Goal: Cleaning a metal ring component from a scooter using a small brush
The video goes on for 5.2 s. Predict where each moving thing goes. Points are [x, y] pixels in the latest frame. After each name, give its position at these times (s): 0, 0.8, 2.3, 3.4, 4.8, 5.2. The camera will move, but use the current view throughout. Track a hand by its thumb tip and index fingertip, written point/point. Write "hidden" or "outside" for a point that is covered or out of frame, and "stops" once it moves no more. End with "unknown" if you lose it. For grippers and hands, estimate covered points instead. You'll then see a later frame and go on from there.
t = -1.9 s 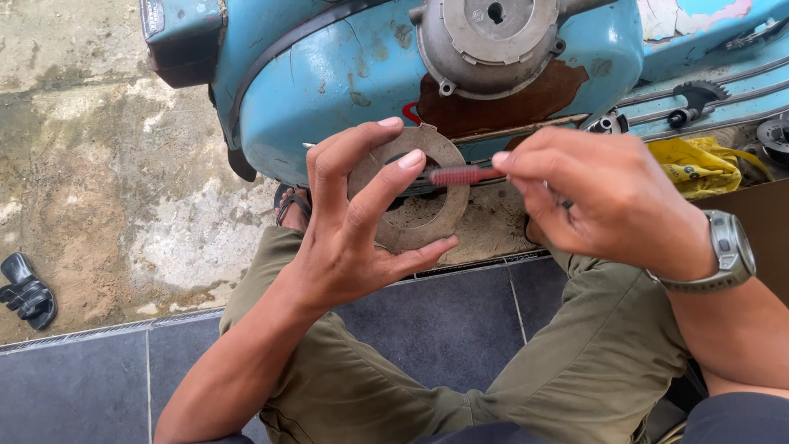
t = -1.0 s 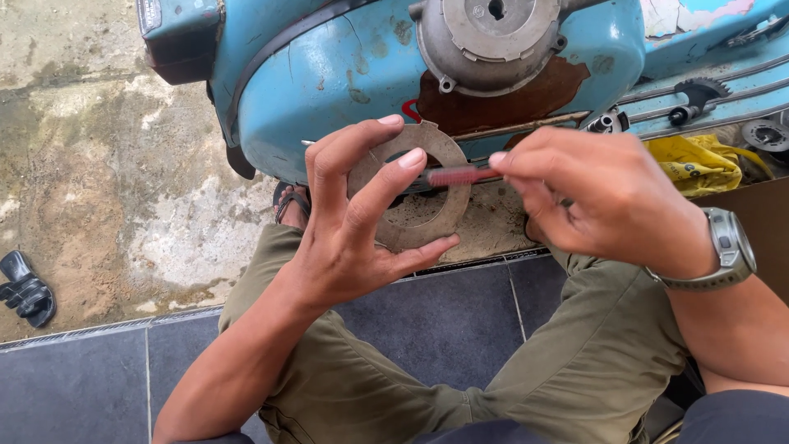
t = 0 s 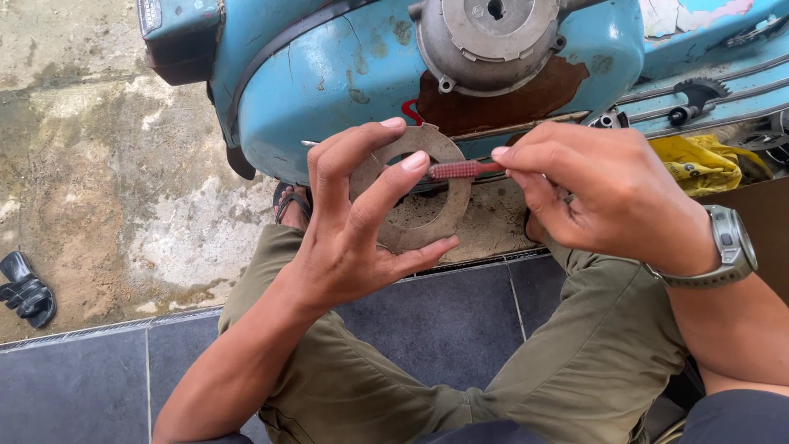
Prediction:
flat metal ring with tabs: [411, 187] [410, 188] [389, 183] [378, 172] [384, 165] [382, 165]
red toothbrush: [525, 165] [520, 176] [519, 173] [499, 182] [481, 171] [494, 152]
left hand: [453, 230]/[422, 165] [454, 232]/[420, 163] [372, 237]/[369, 82] [354, 195]/[334, 69] [307, 166]/[363, 69] [298, 166]/[366, 69]
right hand: [522, 181]/[502, 163] [522, 194]/[496, 176] [505, 193]/[492, 174] [492, 198]/[470, 182] [484, 188]/[456, 171] [496, 175]/[466, 153]

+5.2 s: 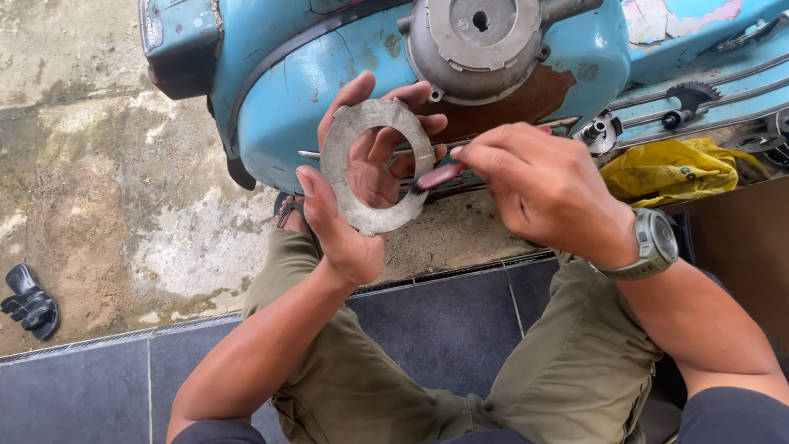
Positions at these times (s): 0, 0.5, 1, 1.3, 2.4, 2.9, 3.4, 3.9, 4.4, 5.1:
red toothbrush: [486, 154] [477, 170] [495, 145] [494, 144] [492, 140] [486, 152] [496, 138] [492, 146] [503, 131] [510, 126]
left hand: [297, 168]/[362, 76] [293, 174]/[359, 80] [293, 174]/[358, 83] [294, 177]/[360, 85] [293, 184]/[359, 90] [296, 181]/[363, 93] [294, 180]/[365, 95] [296, 179]/[372, 97] [291, 176]/[380, 97] [297, 164]/[386, 96]
right hand: [488, 176]/[459, 155] [485, 183]/[455, 165] [494, 161]/[465, 145] [492, 158]/[464, 144] [481, 156]/[475, 148] [476, 167]/[469, 161] [481, 156]/[476, 150] [480, 164]/[474, 157] [488, 150]/[483, 144] [490, 147]/[484, 140]

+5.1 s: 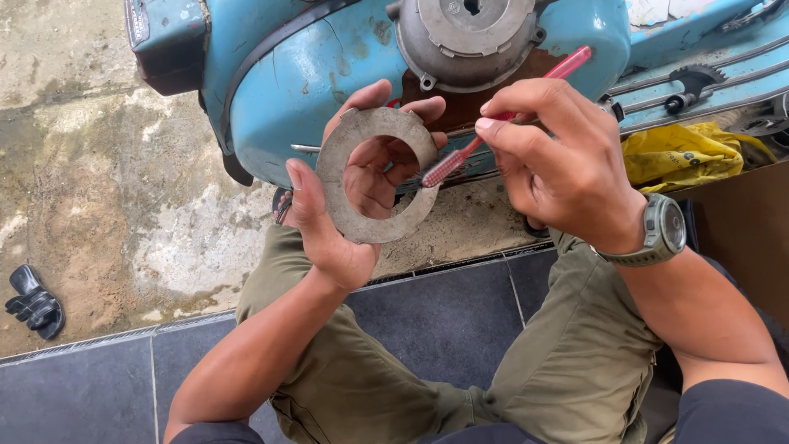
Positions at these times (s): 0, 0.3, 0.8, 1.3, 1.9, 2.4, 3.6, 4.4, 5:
red toothbrush: [507, 117] [505, 119] [488, 144] [504, 119] [494, 136] [501, 131] [517, 117] [500, 138] [516, 123]
left hand: [287, 161]/[378, 89] [289, 159]/[382, 89] [291, 163]/[384, 92] [291, 162]/[384, 91] [295, 161]/[386, 91] [300, 165]/[401, 89] [311, 150]/[417, 89] [309, 148]/[418, 92] [310, 144]/[422, 94]
right hand: [487, 139]/[480, 133] [489, 139]/[481, 134] [480, 160]/[472, 154] [489, 138]/[482, 132] [482, 149]/[474, 144] [488, 148]/[478, 142] [496, 137]/[488, 131] [488, 156]/[476, 148] [497, 145]/[485, 137]

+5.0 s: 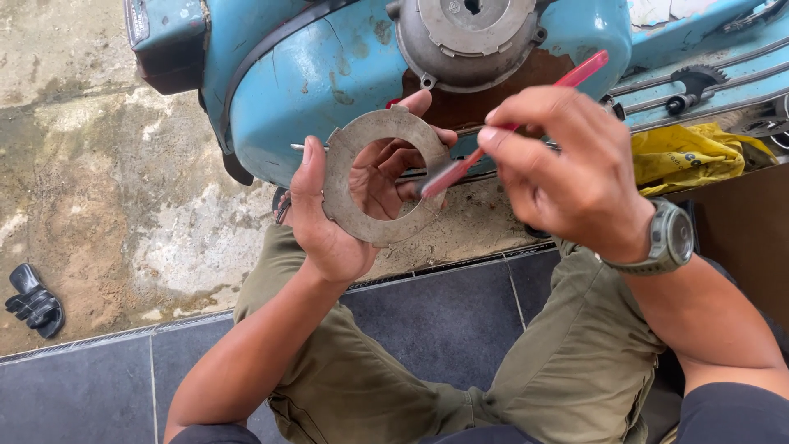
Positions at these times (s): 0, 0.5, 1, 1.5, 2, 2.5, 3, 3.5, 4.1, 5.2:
red toothbrush: [515, 123] [511, 129] [508, 134] [514, 123] [500, 141] [515, 123] [500, 141] [509, 129] [510, 130] [500, 143]
right hand: [497, 146]/[484, 137] [496, 146]/[485, 140] [493, 151]/[482, 145] [497, 143]/[486, 138] [489, 160]/[478, 152] [495, 144]/[485, 140] [490, 158]/[476, 151] [493, 152]/[481, 146] [493, 152]/[482, 146] [489, 160]/[477, 154]

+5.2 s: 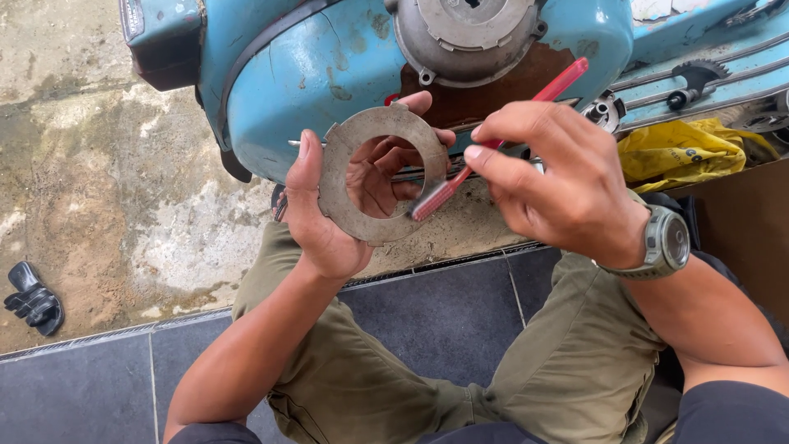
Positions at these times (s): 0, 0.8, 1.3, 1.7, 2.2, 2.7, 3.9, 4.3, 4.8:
red toothbrush: [499, 139] [517, 117] [499, 139] [497, 140] [512, 119] [497, 137] [503, 138] [500, 139] [513, 119]
right hand: [489, 156]/[476, 150] [499, 141]/[486, 133] [488, 158]/[476, 150] [486, 155]/[473, 150] [494, 140]/[484, 137] [488, 153]/[474, 147] [491, 152]/[479, 147] [490, 152]/[478, 147] [494, 137]/[486, 134]

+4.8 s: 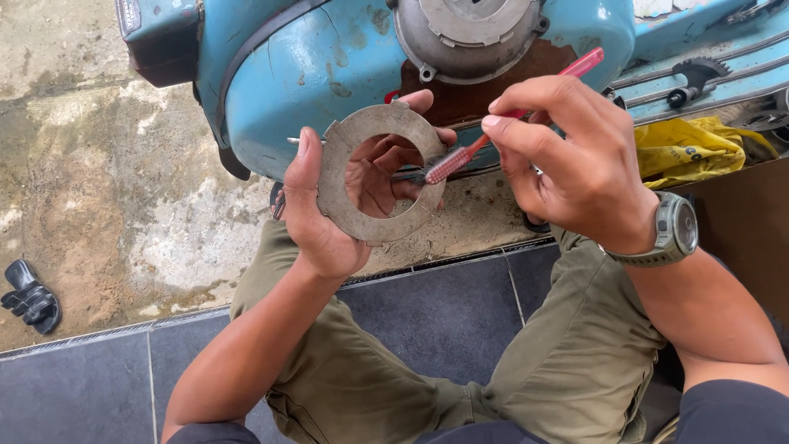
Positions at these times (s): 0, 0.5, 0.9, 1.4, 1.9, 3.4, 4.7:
red toothbrush: [515, 116] [501, 139] [499, 142] [508, 129] [504, 135] [495, 153] [503, 142]
left hand: [306, 138]/[420, 96] [303, 134]/[421, 94] [304, 135]/[420, 92] [304, 138]/[419, 95] [303, 136]/[419, 94] [291, 136]/[410, 90] [298, 137]/[415, 93]
right hand: [496, 134]/[488, 131] [492, 148]/[480, 145] [489, 148]/[481, 146] [497, 136]/[486, 134] [493, 140]/[483, 137] [485, 155]/[478, 147] [492, 146]/[482, 137]

